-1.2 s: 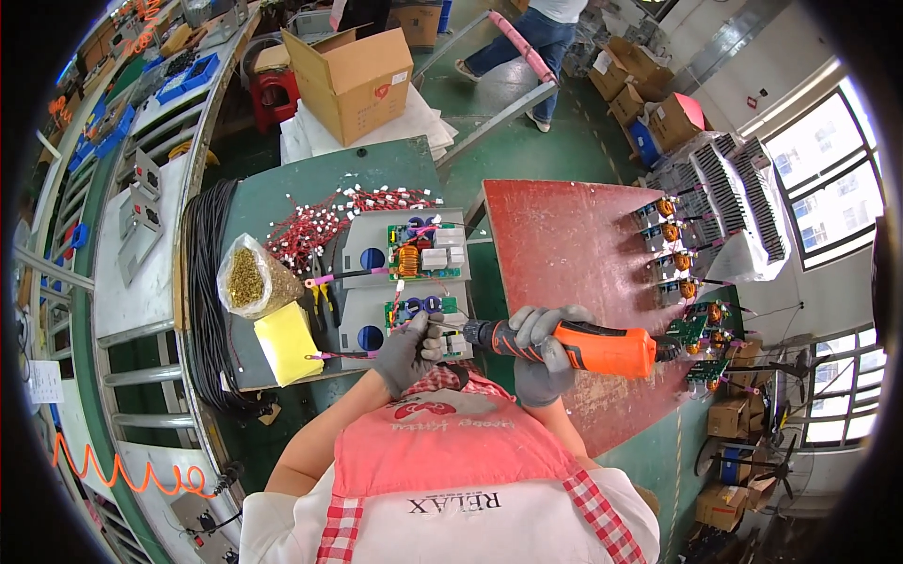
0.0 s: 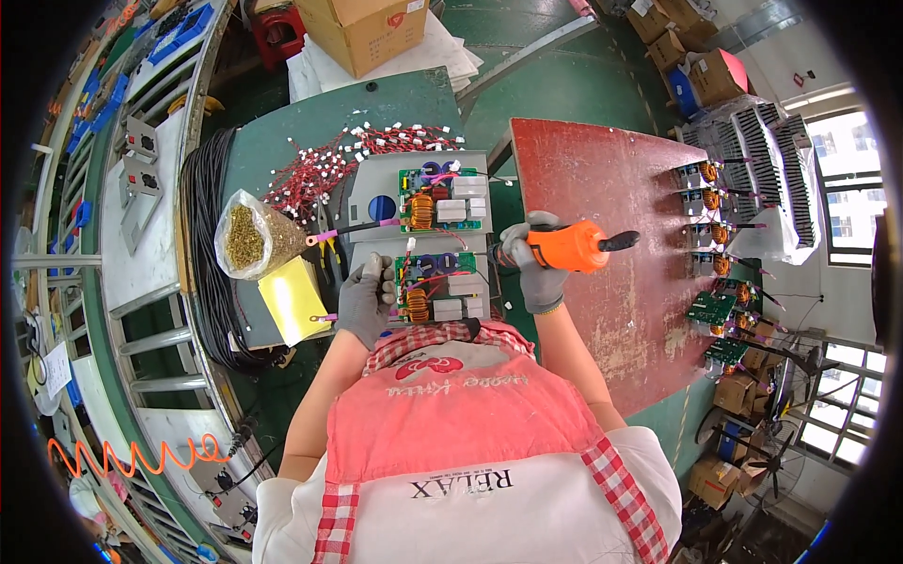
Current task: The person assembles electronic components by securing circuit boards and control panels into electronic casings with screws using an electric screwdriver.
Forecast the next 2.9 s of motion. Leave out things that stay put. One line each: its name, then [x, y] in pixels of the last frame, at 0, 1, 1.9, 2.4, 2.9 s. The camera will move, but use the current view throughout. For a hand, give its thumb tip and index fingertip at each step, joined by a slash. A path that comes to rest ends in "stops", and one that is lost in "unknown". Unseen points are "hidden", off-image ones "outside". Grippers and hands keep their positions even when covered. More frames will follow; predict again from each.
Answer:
orange electric screwdriver: [560, 248] [592, 271] [507, 116] [466, 115] [393, 169]
left hand: [373, 256]/[386, 261] [409, 240]/[422, 248] [401, 190]/[404, 194] [418, 192]/[403, 187] [411, 191]/[410, 192]
right hand: [515, 246]/[531, 218] [543, 278]/[569, 234] [462, 126]/[476, 84] [424, 129]/[430, 97] [390, 175]/[373, 156]

